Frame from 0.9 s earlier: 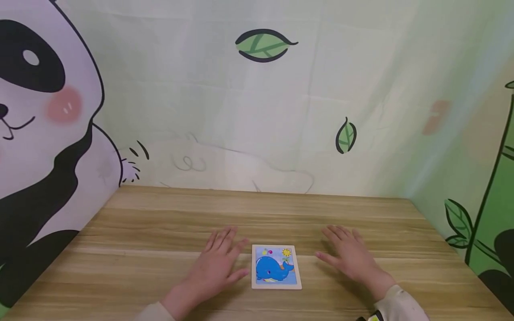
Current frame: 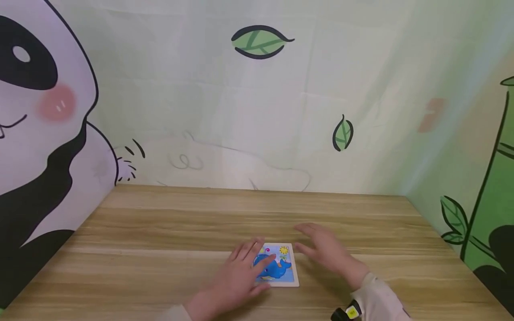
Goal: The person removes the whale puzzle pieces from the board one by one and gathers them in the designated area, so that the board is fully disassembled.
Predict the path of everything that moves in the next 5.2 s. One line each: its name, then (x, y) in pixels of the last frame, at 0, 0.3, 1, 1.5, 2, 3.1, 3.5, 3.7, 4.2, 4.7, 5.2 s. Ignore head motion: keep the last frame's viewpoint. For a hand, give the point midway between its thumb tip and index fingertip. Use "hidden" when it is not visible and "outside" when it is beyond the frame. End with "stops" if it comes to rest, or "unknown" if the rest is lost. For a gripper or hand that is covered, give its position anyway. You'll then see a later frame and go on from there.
left hand: (269, 261) (274, 268) (277, 277) stops
right hand: (288, 229) (281, 231) (263, 236) (258, 239) (258, 241) (259, 242) (259, 242) (260, 242) (259, 243) (258, 239) (260, 237)

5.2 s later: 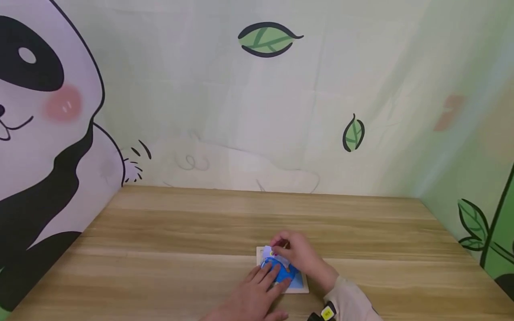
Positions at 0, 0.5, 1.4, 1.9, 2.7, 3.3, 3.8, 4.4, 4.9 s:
light blue corner puzzle piece with blue tab: (268, 252) (273, 249) (299, 245) (308, 247) (313, 251) stops
right hand: (267, 241) (271, 237) (294, 233) (301, 235) (305, 238) (304, 238) (304, 235) (299, 228) (287, 231)

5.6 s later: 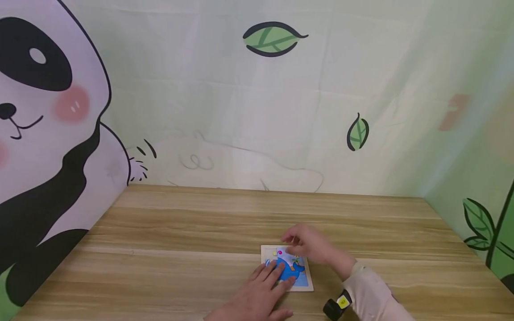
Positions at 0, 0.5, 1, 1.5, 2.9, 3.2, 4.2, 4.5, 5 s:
puzzle piece with pink dot: (283, 254) (283, 254) (283, 253) (283, 254) (286, 252) (288, 252) (294, 244) (301, 240) (314, 240)
right hand: (279, 240) (278, 243) (277, 244) (278, 245) (280, 242) (281, 241) (288, 232) (294, 229) (306, 228)

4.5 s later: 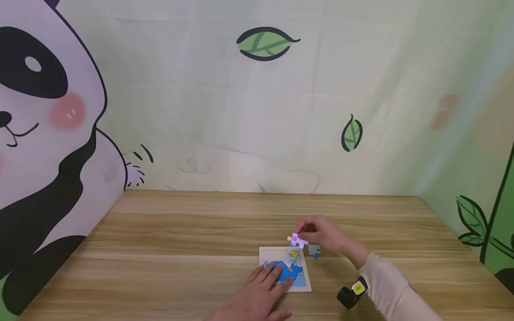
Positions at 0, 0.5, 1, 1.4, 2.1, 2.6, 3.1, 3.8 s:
puzzle piece with pink dot: (298, 241) (311, 240) (322, 243) (328, 247) (332, 250) stops
right hand: (291, 230) (303, 229) (313, 231) (318, 233) (320, 238) (319, 239) (314, 234) (301, 238)

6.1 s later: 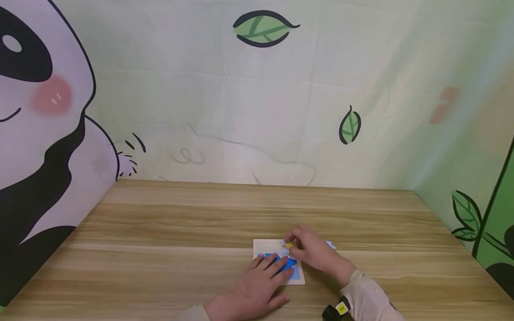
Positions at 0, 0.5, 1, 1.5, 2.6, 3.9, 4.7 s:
puzzle piece with yellow sun: (289, 247) (290, 247) (291, 247) (296, 242) (329, 236) (342, 247) (342, 248)
right hand: (283, 239) (283, 237) (284, 236) (289, 231) (318, 224) (330, 235) (327, 233)

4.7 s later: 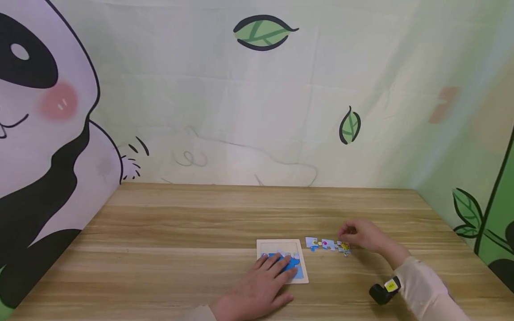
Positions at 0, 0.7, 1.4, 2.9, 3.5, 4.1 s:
right hand: (329, 232) (313, 234) (299, 242) (283, 250) (284, 250) (286, 247)

